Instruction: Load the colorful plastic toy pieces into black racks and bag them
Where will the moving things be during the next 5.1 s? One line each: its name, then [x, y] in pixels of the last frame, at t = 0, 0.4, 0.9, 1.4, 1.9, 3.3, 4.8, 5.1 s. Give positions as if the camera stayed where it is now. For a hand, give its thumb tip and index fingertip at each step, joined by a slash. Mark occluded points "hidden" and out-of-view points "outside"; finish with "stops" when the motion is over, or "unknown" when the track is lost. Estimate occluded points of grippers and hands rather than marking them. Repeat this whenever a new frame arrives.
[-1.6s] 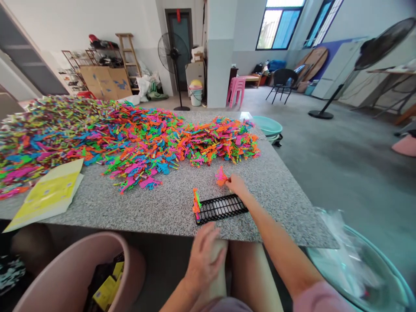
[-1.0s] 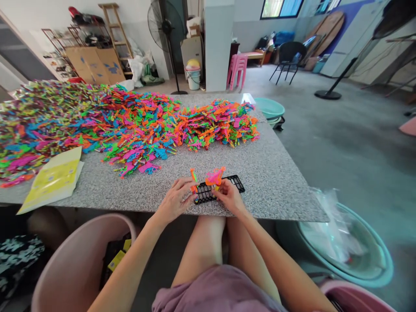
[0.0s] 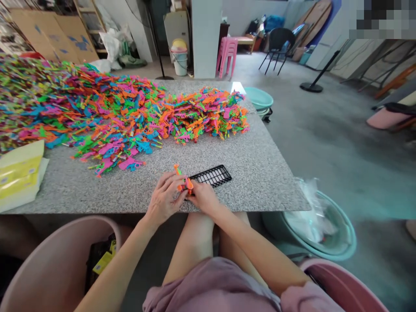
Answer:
pink and orange toy gun: [188, 185] [185, 186] [182, 187] [183, 187] [181, 188] [180, 187] hidden hidden
orange and green toy gun: hidden hidden hidden [224, 149] [206, 173] [197, 162] [180, 181] [180, 181]
blue and green toy gun: hidden hidden hidden [218, 152] [218, 151] [218, 151] [207, 184] [206, 174]
right hand: [187, 198]/[189, 189] [186, 202]/[184, 194] [221, 139]/[221, 140] [225, 160]/[224, 161] [202, 182]/[202, 182] [188, 172]/[189, 170] [197, 193]/[197, 189] [195, 189]/[202, 190]

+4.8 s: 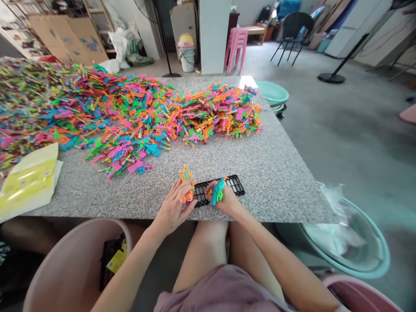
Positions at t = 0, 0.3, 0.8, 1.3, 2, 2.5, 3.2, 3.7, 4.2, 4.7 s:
blue and green toy gun: [218, 191] [217, 180] [204, 194] [193, 190] [192, 194] [193, 197] [195, 197] hidden hidden hidden
pink and green toy gun: hidden hidden hidden hidden [216, 167] [218, 161] [193, 183] [188, 190] [188, 192] hidden
pink and green toy gun: hidden hidden hidden hidden hidden [204, 156] [204, 156] [204, 156] [203, 154] [212, 191]
right hand: [207, 199]/[206, 195] [205, 195]/[212, 196] [198, 203]/[199, 201] [210, 163]/[205, 154] [220, 171]/[207, 155] [226, 161]/[221, 161] [192, 189]/[187, 185] [190, 190]/[186, 185] [217, 155]/[212, 156] [201, 202]/[202, 203]

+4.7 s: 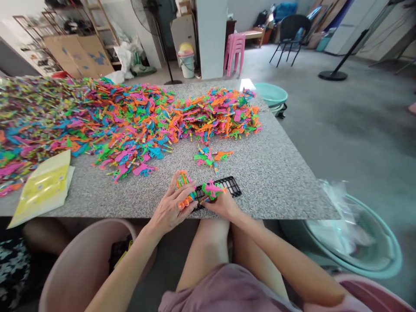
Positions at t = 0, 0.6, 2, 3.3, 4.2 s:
pink and green toy gun: [213, 190] [194, 199] hidden hidden hidden
green and pink toy gun: [203, 159] [203, 159] [192, 189] [190, 192] hidden
green and pink toy gun: [209, 162] [209, 162] [209, 162] [194, 154] [187, 186]
left hand: [192, 201]/[198, 188] [198, 205]/[199, 189] [192, 203]/[195, 191] [190, 204]/[193, 197] [196, 204]/[196, 191]
right hand: [202, 200]/[203, 201] [199, 208]/[196, 203] [192, 186]/[191, 186] [200, 156]/[197, 159] [197, 210]/[194, 205]

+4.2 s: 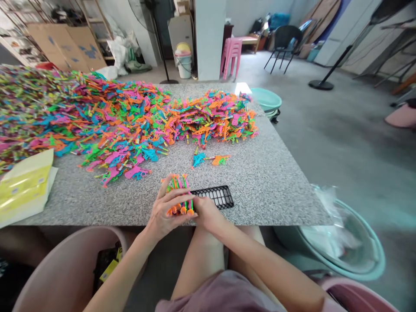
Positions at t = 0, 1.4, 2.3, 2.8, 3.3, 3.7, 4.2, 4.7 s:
green and pink toy gun: [189, 200] [196, 201] [187, 184] hidden hidden hidden hidden hidden
orange and green toy gun: [220, 160] [229, 163] [196, 190] [189, 189] [192, 191] hidden hidden hidden
blue toy gun: [199, 159] [199, 159] [199, 159] [199, 159] [200, 164] [215, 161] [203, 200] [191, 189]
left hand: [193, 211]/[194, 198] [192, 208]/[191, 198] [193, 209]/[192, 199] [198, 220]/[201, 197] [194, 207]/[197, 204] [194, 207]/[200, 192] [194, 212]/[202, 188] [196, 204]/[199, 196]
right hand: [193, 217]/[190, 211] [226, 181]/[230, 178] [191, 194]/[190, 193] [197, 162]/[190, 160] [208, 162]/[199, 161] [212, 173]/[211, 174] [199, 211]/[197, 208] [209, 156]/[200, 144]

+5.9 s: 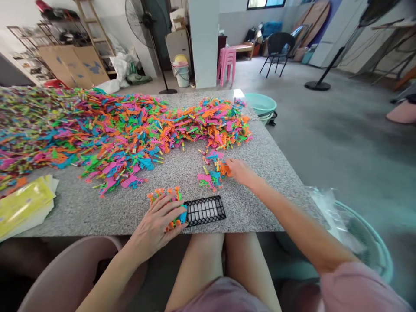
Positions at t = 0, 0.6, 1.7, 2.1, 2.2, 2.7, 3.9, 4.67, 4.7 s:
orange toy gun: [224, 169] [232, 186] [204, 200] [185, 199] [184, 202] [185, 202] hidden hidden hidden
blue and green toy gun: [215, 178] [215, 178] [215, 178] [215, 178] [215, 178] [212, 179] [190, 212] stops
right hand: [233, 170]/[227, 169] [241, 193]/[242, 186] [195, 204]/[192, 202] [184, 201]/[182, 196] [183, 200]/[181, 198] [221, 184]/[214, 181] [193, 222]/[192, 220] [206, 189]/[204, 189] [206, 191]/[205, 191]

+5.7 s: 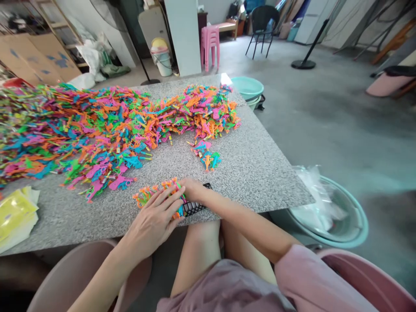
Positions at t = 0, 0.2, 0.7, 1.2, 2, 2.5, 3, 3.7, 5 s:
blue and orange toy gun: [205, 157] [205, 157] [206, 168] [210, 191] [193, 200] [181, 205] hidden hidden hidden
green and blue toy gun: [213, 159] [213, 159] [213, 159] [213, 159] [213, 159] [213, 159] [212, 171] [186, 187] [159, 197]
pink and blue toy gun: [202, 147] [202, 147] [202, 147] [202, 147] [202, 147] [202, 147] [202, 147] [202, 147] [207, 189]
right hand: [179, 195]/[175, 195] [195, 182]/[191, 176] [200, 161]/[200, 165] [203, 198]/[202, 189] [191, 212]/[193, 213] [191, 214]/[187, 208] [217, 165]/[210, 164] [186, 195]/[180, 192] [200, 203]/[199, 202]

